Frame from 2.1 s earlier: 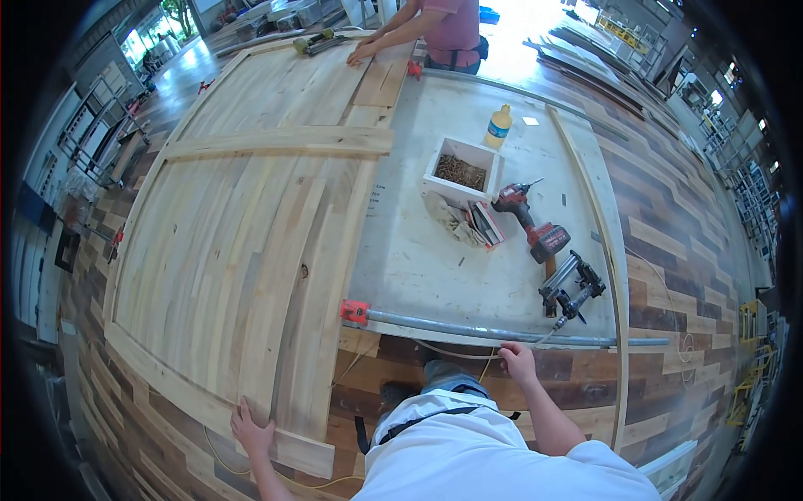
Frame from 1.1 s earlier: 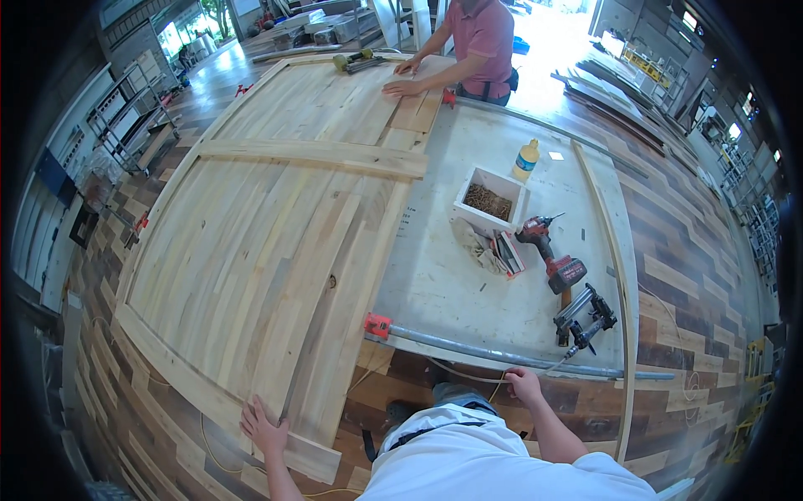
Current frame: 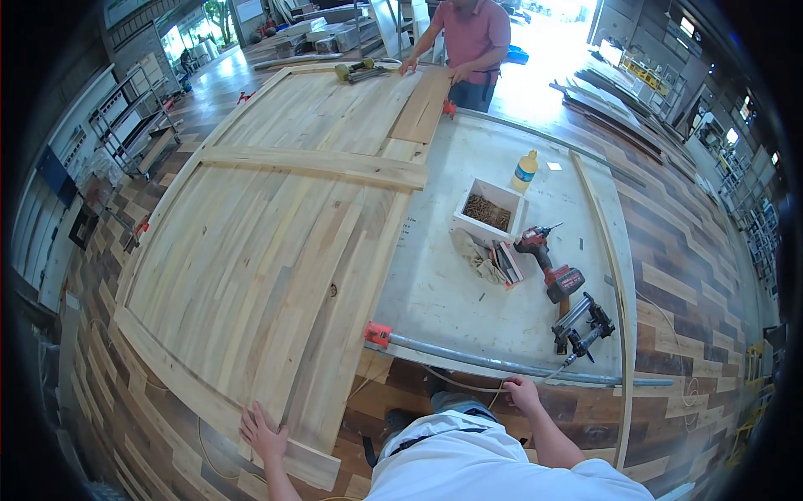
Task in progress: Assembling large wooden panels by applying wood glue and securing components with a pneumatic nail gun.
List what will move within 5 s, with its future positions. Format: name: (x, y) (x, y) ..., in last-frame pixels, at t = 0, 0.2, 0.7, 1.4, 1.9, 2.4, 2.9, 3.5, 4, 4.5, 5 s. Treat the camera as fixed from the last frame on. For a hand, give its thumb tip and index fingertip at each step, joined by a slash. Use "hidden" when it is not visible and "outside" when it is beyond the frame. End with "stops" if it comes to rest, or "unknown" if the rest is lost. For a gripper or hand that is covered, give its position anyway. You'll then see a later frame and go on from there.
yellow glue bottle with blue label: (524, 172) (524, 172) (524, 172) (524, 172) (524, 172) (524, 172) (524, 172) (524, 172) (524, 172) (523, 177) (540, 157)
pale wooden plank: (301, 307) (301, 307) (301, 307) (301, 307) (301, 307) (283, 299) (275, 300) stops
left hand: (283, 432)/(252, 403) (284, 431)/(252, 403) (284, 432)/(252, 404) (285, 431)/(253, 404) (274, 430)/(256, 404) (240, 408)/(234, 401) (287, 436)/(274, 425) (348, 465)/(338, 455) (391, 491)/(396, 493) (400, 499)/(390, 499) outside/(367, 499)
right hand: (505, 385)/(503, 383) (505, 385)/(503, 383) (505, 385)/(504, 384) (506, 387)/(504, 385) (507, 385)/(505, 383) (508, 386)/(507, 383) (403, 324)/(387, 304) (388, 314)/(368, 295) (513, 222)/(512, 227) (518, 179)/(530, 170) (533, 159)/(544, 153)

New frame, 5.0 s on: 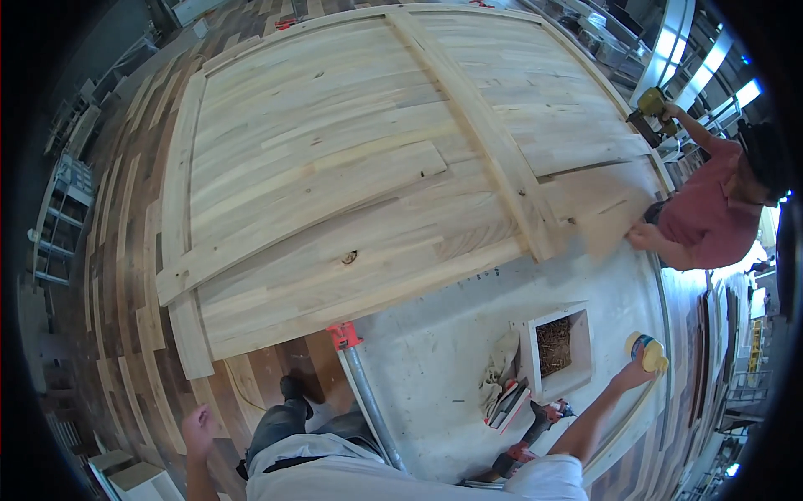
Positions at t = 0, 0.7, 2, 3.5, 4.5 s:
yellow glue bottle with blue label: (646, 351) (455, 424) (445, 427) stops
pale wooden plank: (299, 204) (309, 200) (315, 191) (327, 189) (341, 216)
left hand: (210, 417)/(208, 407) (216, 289)/(207, 244) (219, 263)/(210, 223) (206, 265)/(210, 222) (263, 265)/(268, 220)
right hand: (641, 346)/(652, 352) (444, 416)/(481, 422) (437, 410)/(469, 420) (452, 454)/(456, 451) (458, 456)/(463, 453)

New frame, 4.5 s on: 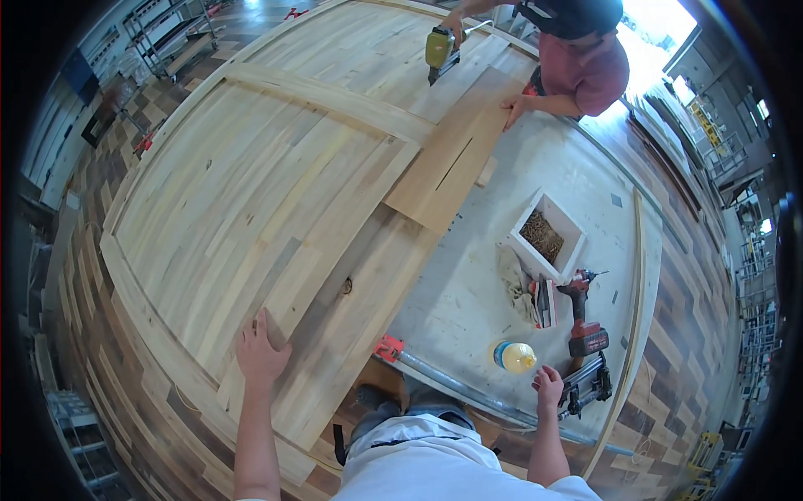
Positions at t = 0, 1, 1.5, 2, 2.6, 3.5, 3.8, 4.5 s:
pale wooden plank: (314, 263) (327, 264) (329, 265) (341, 247) (338, 248) stops
thin brown plywood sheet with a slit: (458, 148) (458, 148) (458, 148) (447, 164) (447, 164) (454, 167) (455, 166) (461, 167)
left hand: (283, 349)/(260, 310) (298, 347)/(270, 304) (360, 273)/(341, 225) (399, 217)/(397, 188) unknown
right hand: (540, 371)/(541, 366) (519, 389)/(524, 377) (477, 387)/(477, 381) (467, 223)/(479, 220) (462, 223)/(472, 215) (457, 222)/(469, 214) (456, 223)/(469, 215) (499, 162)/(511, 160)

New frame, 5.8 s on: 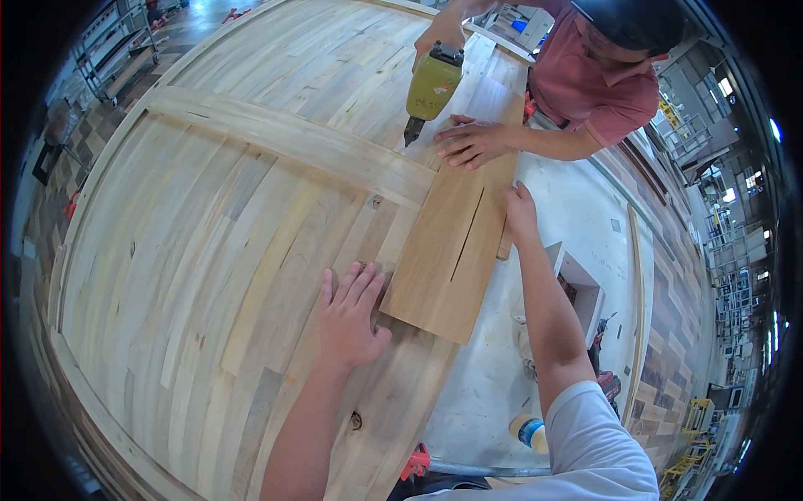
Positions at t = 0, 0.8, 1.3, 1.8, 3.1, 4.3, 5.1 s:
thin brown plywood sheet with a slit: (460, 222) (450, 232) (450, 232) (450, 232) (450, 232) (427, 357) (401, 338)
left hand: (379, 325)/(380, 277) (373, 318)/(370, 282) (378, 315)/(380, 280) (383, 317)/(383, 280) (363, 342)/(332, 300) (364, 451)/(356, 430) (351, 474)/(336, 461)
right hand: (505, 189)/(518, 183) (486, 348)/(496, 330) (455, 378)/(464, 358) (456, 379)/(468, 358) (370, 336)/(378, 321) (451, 374)/(448, 366) (465, 275)/(469, 270)

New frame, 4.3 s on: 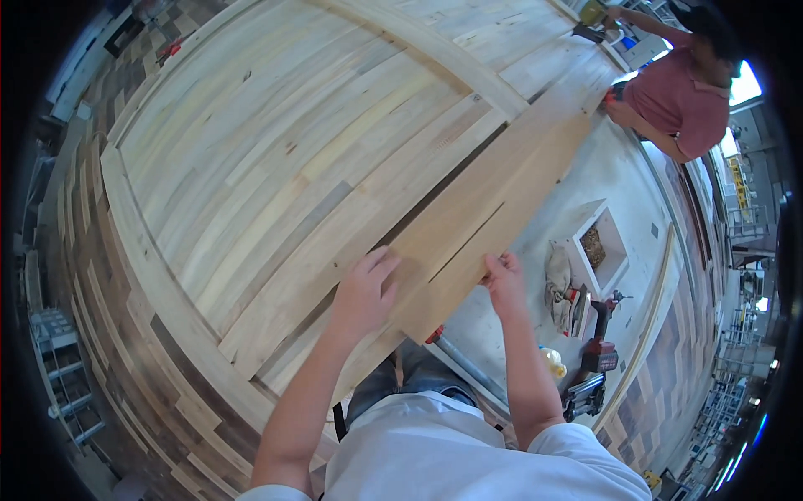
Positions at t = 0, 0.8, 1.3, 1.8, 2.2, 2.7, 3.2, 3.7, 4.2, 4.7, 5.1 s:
thin brown plywood sheet with a slit: (483, 213) (464, 199) (474, 190) (488, 194) stops
left hand: (394, 287)/(396, 263) (365, 320)/(359, 297) (389, 240)/(389, 214) (476, 146)/(468, 123) (480, 149)/(472, 126) (480, 150)/(471, 127) (480, 151)/(470, 125) (482, 149)/(469, 124) (481, 152)/(472, 127) (465, 138)/(457, 117) (455, 131)/(450, 113)
right hand: (490, 254)/(489, 250) (523, 186)/(527, 188) (529, 182)/(533, 176) (533, 185)/(538, 179) (537, 187)/(542, 181) (534, 188)/(540, 180) (532, 187)/(537, 181) (532, 188)/(539, 180) (535, 188)/(540, 182) (526, 346)/(535, 336) (574, 410)/(578, 410)

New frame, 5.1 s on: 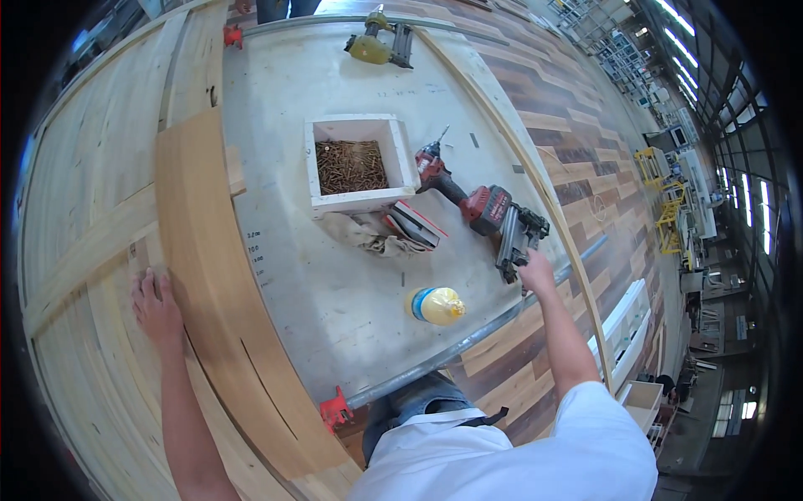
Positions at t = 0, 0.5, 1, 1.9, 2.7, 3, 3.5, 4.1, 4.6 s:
yellow glue bottle with blue label: (435, 306) (435, 306) (446, 299) (419, 286) outside outside outside outside outside
pale wooden plank: (156, 373) (156, 373) (194, 391) (188, 442) (231, 430) stops
left hand: (164, 278)/(149, 269) (167, 274)/(154, 265) (246, 439)/(219, 431) (228, 500)/(222, 496) outside stops
right hand: (528, 261)/(531, 255) (531, 258)/(541, 254) (445, 325)/(452, 278) (420, 311)/(422, 265) outside outside outside outside outside

